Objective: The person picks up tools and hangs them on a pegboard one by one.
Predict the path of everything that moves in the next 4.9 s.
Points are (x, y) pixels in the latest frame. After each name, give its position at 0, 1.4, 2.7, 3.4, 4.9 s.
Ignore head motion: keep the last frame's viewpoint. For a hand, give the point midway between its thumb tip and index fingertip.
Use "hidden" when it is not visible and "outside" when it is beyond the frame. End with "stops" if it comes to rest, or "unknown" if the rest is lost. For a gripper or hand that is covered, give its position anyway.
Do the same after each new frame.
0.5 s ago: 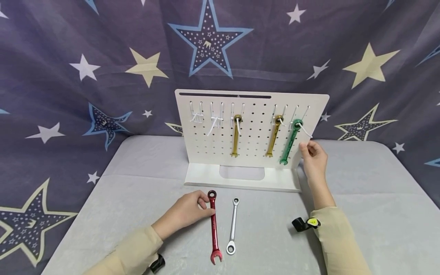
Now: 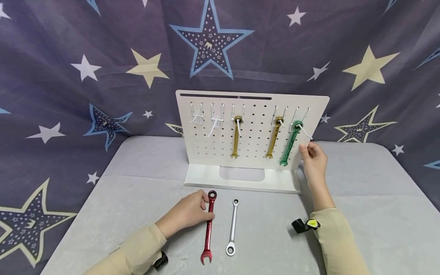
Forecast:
red combination wrench: (209, 227) (196, 217) (198, 194) (201, 176) (206, 156)
left hand: (207, 209) (202, 203) (206, 178) (204, 162) (207, 144)

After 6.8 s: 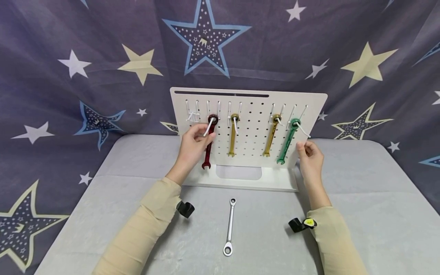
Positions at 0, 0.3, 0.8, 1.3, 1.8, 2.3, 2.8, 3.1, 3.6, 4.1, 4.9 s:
silver double-ring wrench: (230, 226) (230, 226) (230, 226) (230, 226) (230, 226) (230, 226) (230, 226) (230, 227) (227, 226) (221, 210) (214, 203)
left hand: (209, 131) (209, 132) (206, 136) (204, 148) (214, 170) (222, 191) (225, 204) (227, 209) (225, 212) (218, 209) (215, 203)

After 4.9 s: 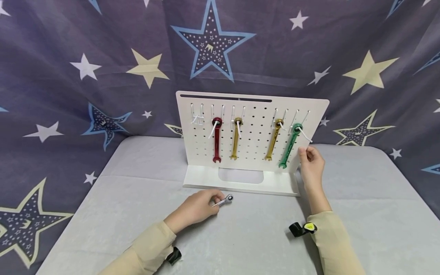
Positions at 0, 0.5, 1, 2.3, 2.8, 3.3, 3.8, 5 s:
silver double-ring wrench: (216, 205) (206, 195) (195, 184) (188, 156) (188, 150) (189, 146) (192, 143) (195, 138)
left hand: (217, 204) (211, 193) (200, 179) (189, 144) (188, 136) (189, 132) (191, 129) (194, 130)

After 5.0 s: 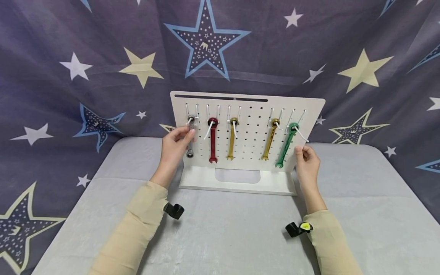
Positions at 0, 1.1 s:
left hand: (189, 130) (188, 162)

